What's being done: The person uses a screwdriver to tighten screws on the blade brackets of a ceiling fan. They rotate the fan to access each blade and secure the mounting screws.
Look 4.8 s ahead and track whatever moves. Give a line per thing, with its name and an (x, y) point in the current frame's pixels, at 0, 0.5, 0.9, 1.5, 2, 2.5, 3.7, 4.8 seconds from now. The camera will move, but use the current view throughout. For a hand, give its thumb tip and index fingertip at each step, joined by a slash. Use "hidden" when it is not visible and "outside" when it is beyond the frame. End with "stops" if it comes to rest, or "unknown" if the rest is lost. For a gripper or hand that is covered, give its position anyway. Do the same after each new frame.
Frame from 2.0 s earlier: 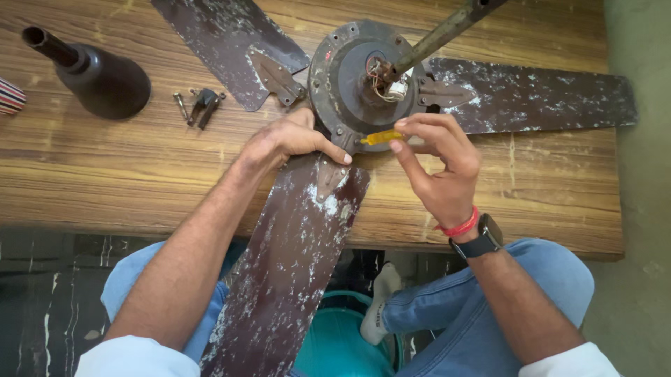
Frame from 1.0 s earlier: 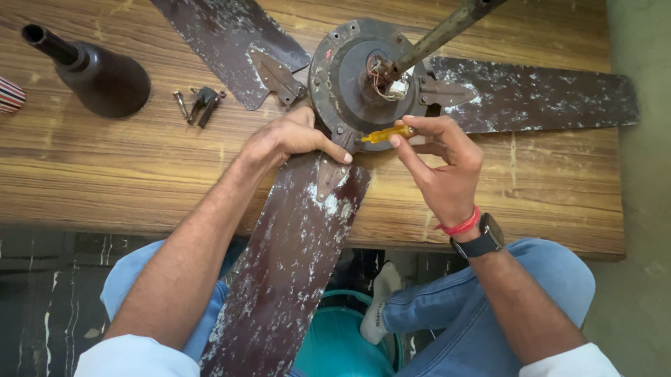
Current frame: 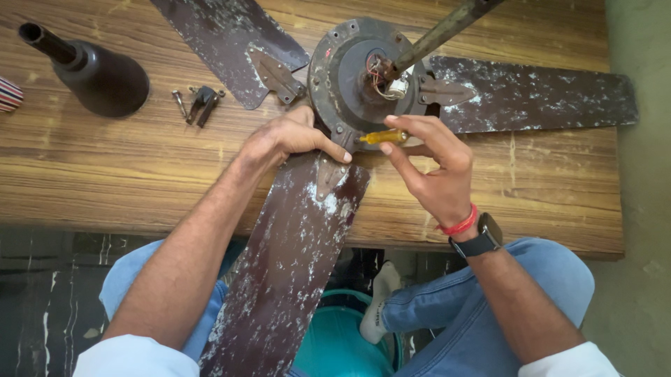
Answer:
yellow screwdriver: (383, 137) (385, 137) (384, 137) (389, 134) (388, 135) (383, 143) (590, 255) hidden
brown ceiling fan with downrod: (367, 84) (367, 84) (369, 83) (368, 83) (368, 82) (367, 83) (369, 92) (379, 98)
right hand: (386, 146)/(391, 119) (388, 141)/(398, 126) (387, 144)/(392, 122) (393, 137)/(398, 122) (391, 137)/(397, 122) (385, 145)/(394, 135) (503, 253)/(504, 259) (375, 341)/(395, 330)

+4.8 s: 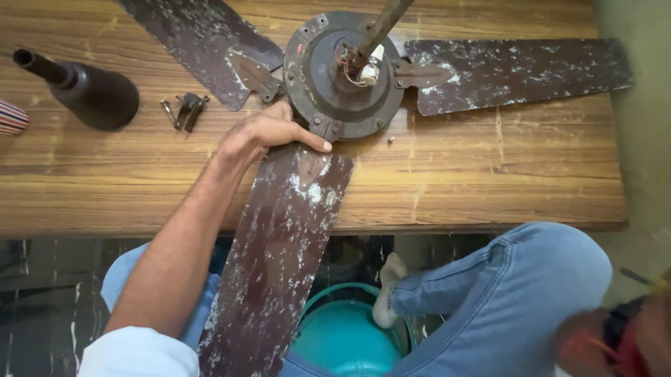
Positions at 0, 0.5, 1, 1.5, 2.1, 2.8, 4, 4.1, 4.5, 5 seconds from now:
yellow screwdriver: hidden hidden (414, 141) (414, 117) (437, 41) (425, 68) (400, 80) (397, 85) (399, 92) hidden
brown ceiling fan with downrod: (344, 76) (352, 76) (344, 76) (329, 71) (329, 71) (329, 71) (328, 79) (324, 82) (325, 88) (335, 110)
chipped brown fan blade: (201, 37) (201, 37) (201, 37) outside (153, 0) outside outside outside outside outside
left hand: (327, 151)/(327, 118) (328, 149)/(325, 123) (328, 141)/(315, 117) (263, 67)/(255, 90) (283, 83)/(288, 90) (276, 69)/(278, 70) (304, 60)/(297, 60) (304, 61)/(299, 61) (304, 68)/(297, 64) (306, 71)/(300, 61)
right hand: (359, 311)/(378, 301) (376, 341)/(401, 324) (391, 151)/(401, 139) (402, 133)/(409, 122) (409, 42)/(398, 29) (399, 69)/(388, 45) (368, 74)/(368, 63) (364, 82)/(363, 69) (364, 101)/(364, 84) (391, 97)/(368, 70)

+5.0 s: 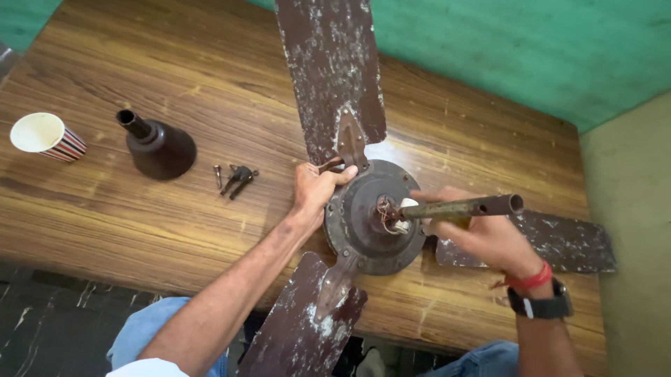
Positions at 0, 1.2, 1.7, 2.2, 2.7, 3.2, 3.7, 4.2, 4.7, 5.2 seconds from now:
chipped brown fan blade: (331, 63) (333, 78) (337, 86) (336, 88) (337, 89) (338, 91) stops
right hand: (431, 226)/(415, 196) (387, 160)/(387, 152) stops

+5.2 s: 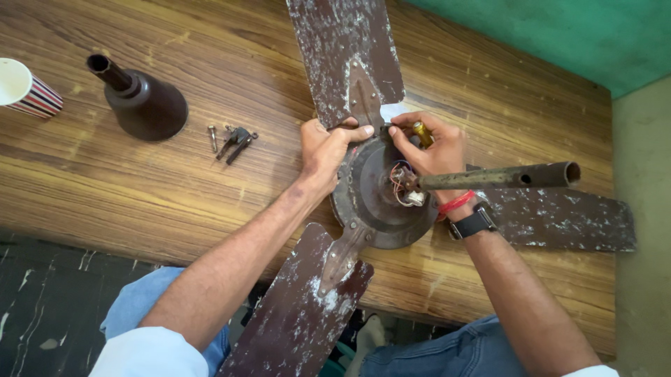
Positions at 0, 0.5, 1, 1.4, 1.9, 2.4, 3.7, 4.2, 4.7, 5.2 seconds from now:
yellow screwdriver: (423, 133) (421, 134) (418, 138) (416, 139) (416, 137) (415, 137) (417, 136) (415, 136) (420, 132) (443, 107)
right hand: (394, 128)/(396, 119) (393, 130)/(394, 121) (390, 133)/(390, 121) (391, 135)/(388, 121) (387, 133)/(389, 123) (390, 133)/(388, 122) (389, 131)/(390, 121) (388, 132)/(389, 119) (397, 119)/(399, 114) (457, 103)/(459, 90)

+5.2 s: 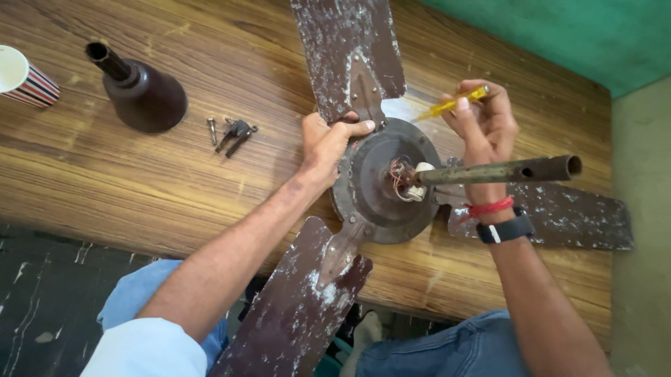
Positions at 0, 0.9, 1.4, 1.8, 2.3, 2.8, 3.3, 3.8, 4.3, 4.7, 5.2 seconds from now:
yellow screwdriver: (449, 105) (426, 115) (424, 116) (423, 114) (417, 112) (416, 111) (423, 109) (431, 110) stops
chipped brown fan blade: (346, 41) (347, 42) (347, 42) (347, 43) (346, 45) (345, 39) (342, 14) (342, 2) stops
right hand: (463, 101)/(466, 88) (433, 120)/(442, 96) (430, 120)/(439, 94) (433, 117)/(443, 82) (432, 109)/(452, 95) (432, 111)/(443, 99) (445, 109)/(451, 95) (449, 113)/(454, 100) (444, 117)/(452, 105) (447, 113)/(453, 102) (444, 115)/(456, 108)

